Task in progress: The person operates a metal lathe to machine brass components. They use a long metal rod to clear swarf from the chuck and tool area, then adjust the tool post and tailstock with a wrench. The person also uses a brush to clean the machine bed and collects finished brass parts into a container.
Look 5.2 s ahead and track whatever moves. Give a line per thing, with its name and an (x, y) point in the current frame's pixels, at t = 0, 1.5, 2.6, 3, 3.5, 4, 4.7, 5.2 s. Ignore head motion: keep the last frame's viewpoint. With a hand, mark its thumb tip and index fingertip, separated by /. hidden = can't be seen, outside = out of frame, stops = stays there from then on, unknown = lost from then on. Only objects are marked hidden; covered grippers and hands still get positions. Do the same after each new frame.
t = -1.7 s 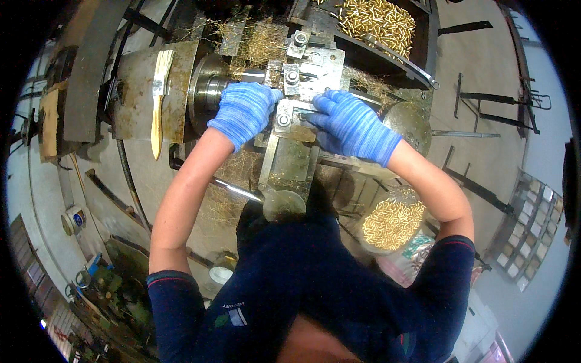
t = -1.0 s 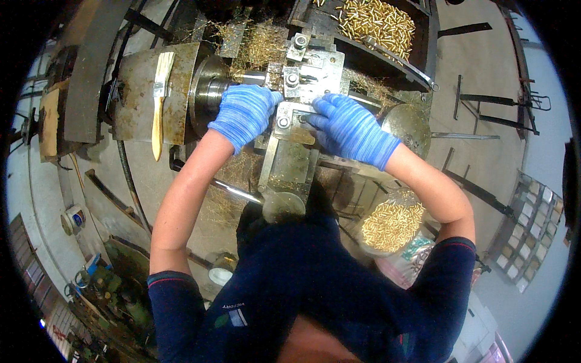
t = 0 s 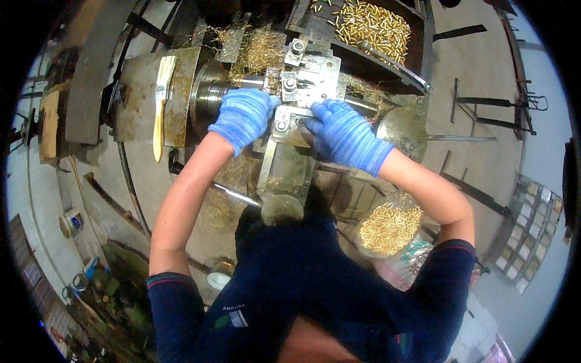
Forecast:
short chrome lever with black knob and round hub: (226, 191) (226, 191) (226, 191) (220, 186) (224, 179) stops
steel lathe carriage with tool post: (304, 93) (304, 97) (303, 116) (303, 116) (303, 116) (303, 116) (302, 120) (302, 112)
left hand: (267, 109)/(273, 105) (259, 120)/(269, 110) (269, 102)/(273, 95) (241, 176)/(242, 167) (244, 165)/(243, 158) (242, 165)/(240, 159) (238, 161)/(235, 158) (237, 159)/(233, 157)
right hand: (317, 136)/(315, 125) (350, 140)/(356, 119) (339, 201)/(349, 188) (340, 197)/(349, 185) (324, 203)/(332, 190) (335, 198)/(344, 184) (349, 160)/(354, 148) (346, 160)/(353, 147)

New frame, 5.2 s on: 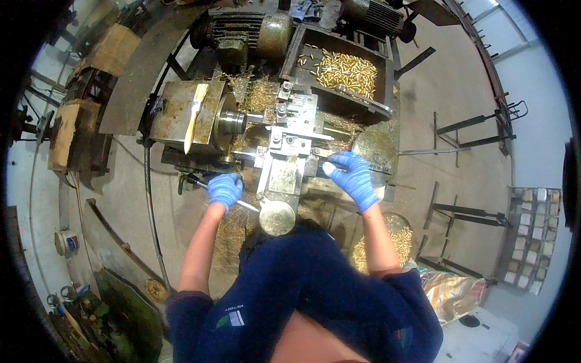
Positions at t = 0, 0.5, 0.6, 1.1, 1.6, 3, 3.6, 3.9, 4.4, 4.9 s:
large steel ring wrench: (368, 99) (368, 99) (368, 99) (368, 99) (368, 99) (358, 97) (386, 97) (326, 137) (317, 131) (317, 127)
right hand: (326, 168)/(331, 160) (326, 167)/(331, 158) (326, 166)/(331, 158) (327, 163)/(332, 155) (329, 163)/(333, 155) (356, 99)/(362, 98) (390, 105)/(388, 121) (337, 142)/(348, 157) (325, 129)/(342, 138) (322, 123)/(343, 130)

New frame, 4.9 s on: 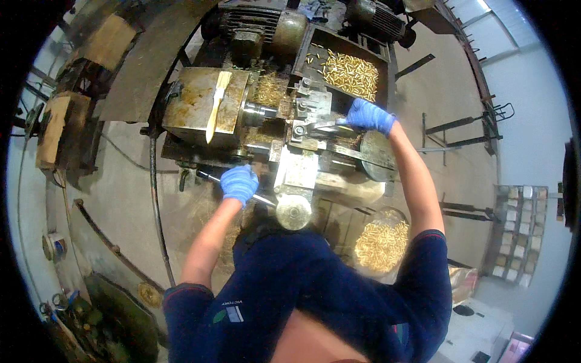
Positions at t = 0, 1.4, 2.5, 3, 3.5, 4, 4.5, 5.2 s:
large steel ring wrench: (332, 123) (298, 171) (381, 118) (375, 94) (377, 98) stops
short chrome lever with black knob and round hub: (238, 189) (236, 190) (231, 187) (220, 191) (218, 195) stops
round steel disc with long chrome handle: (379, 156) (379, 156) (379, 156) (379, 156) (379, 156) (369, 157) (365, 156) (371, 155)
left hand: (253, 172)/(248, 171) (253, 175)/(247, 175) (247, 175)/(242, 170) (235, 183)/(232, 178) (236, 183)/(232, 178) (239, 185)/(234, 183) (236, 185)/(229, 184) (232, 186)/(225, 189)
right hand: (337, 120)/(356, 127) (290, 194)/(282, 211) (373, 119)/(375, 131) (374, 104)/(380, 107) (408, 134)/(407, 137) (401, 134)/(403, 141) (407, 143)/(407, 145) (380, 157)/(382, 150)

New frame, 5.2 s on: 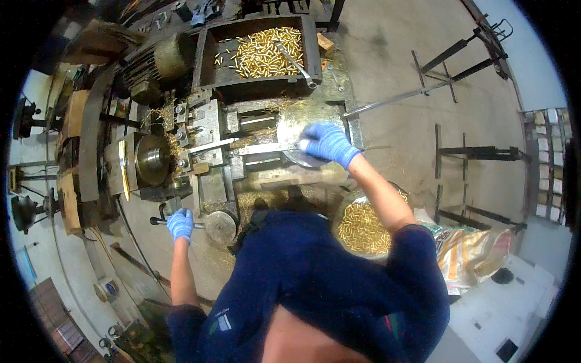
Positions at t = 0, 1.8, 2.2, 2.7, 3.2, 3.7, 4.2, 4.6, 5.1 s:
right hand: (306, 137)/(312, 126) (355, 125)/(355, 124) (358, 129)/(355, 129) (349, 135)/(334, 131) (349, 134)/(333, 128) (346, 133)/(333, 127) (350, 132)/(336, 127) (347, 135)/(333, 127) (339, 135)/(326, 129)

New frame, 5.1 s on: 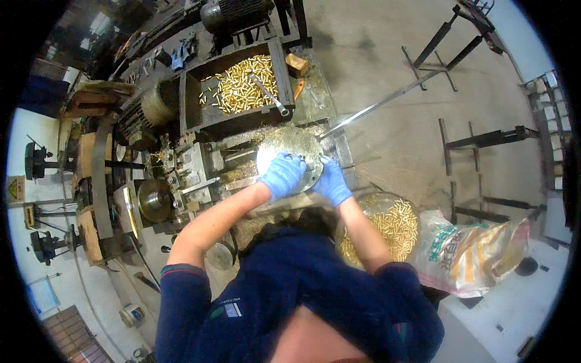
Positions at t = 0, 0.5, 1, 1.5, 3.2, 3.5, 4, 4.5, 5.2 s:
left hand: (299, 174)/(299, 170) (298, 178)/(293, 173) (301, 178)/(296, 175) (290, 179)/(283, 174) (267, 181)/(265, 179) (262, 177)/(259, 175) (258, 174)/(255, 173) (255, 174)/(252, 174) (256, 170)/(253, 167)
right hand: (322, 156)/(309, 152) (316, 159)/(304, 157) (314, 162)/(303, 159) (300, 162)/(296, 158) (293, 149)/(289, 150) (298, 152)/(295, 144) (302, 172)/(299, 166) (317, 162)/(312, 158) (368, 140)/(357, 135)

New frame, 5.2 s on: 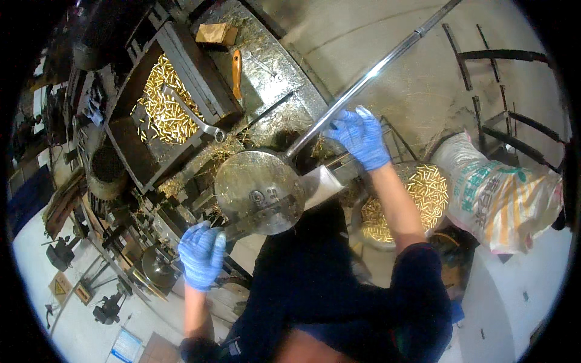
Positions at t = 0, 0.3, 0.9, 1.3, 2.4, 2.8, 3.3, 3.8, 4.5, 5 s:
small steel spanner: (347, 159) (414, 134) (249, 242) (226, 251) (223, 248) (228, 259) (229, 256) (236, 254) (250, 275) (230, 295)
left hand: (221, 235)/(217, 232) (235, 247)/(230, 241) (241, 233)/(255, 229) (229, 248)/(237, 244) (226, 247)/(234, 240) (231, 256)/(240, 250) (230, 257)/(239, 250) (239, 258)/(247, 256) (269, 294)/(256, 264) (229, 308)/(232, 283)
right hand: (365, 111)/(345, 108) (401, 151)/(398, 137) (327, 231)/(327, 212) (301, 146)/(297, 130) (278, 156)/(271, 149) (298, 150)/(293, 140) (291, 147)/(287, 150) (339, 154)/(320, 135) (302, 269)/(293, 246) (281, 310)/(269, 293)

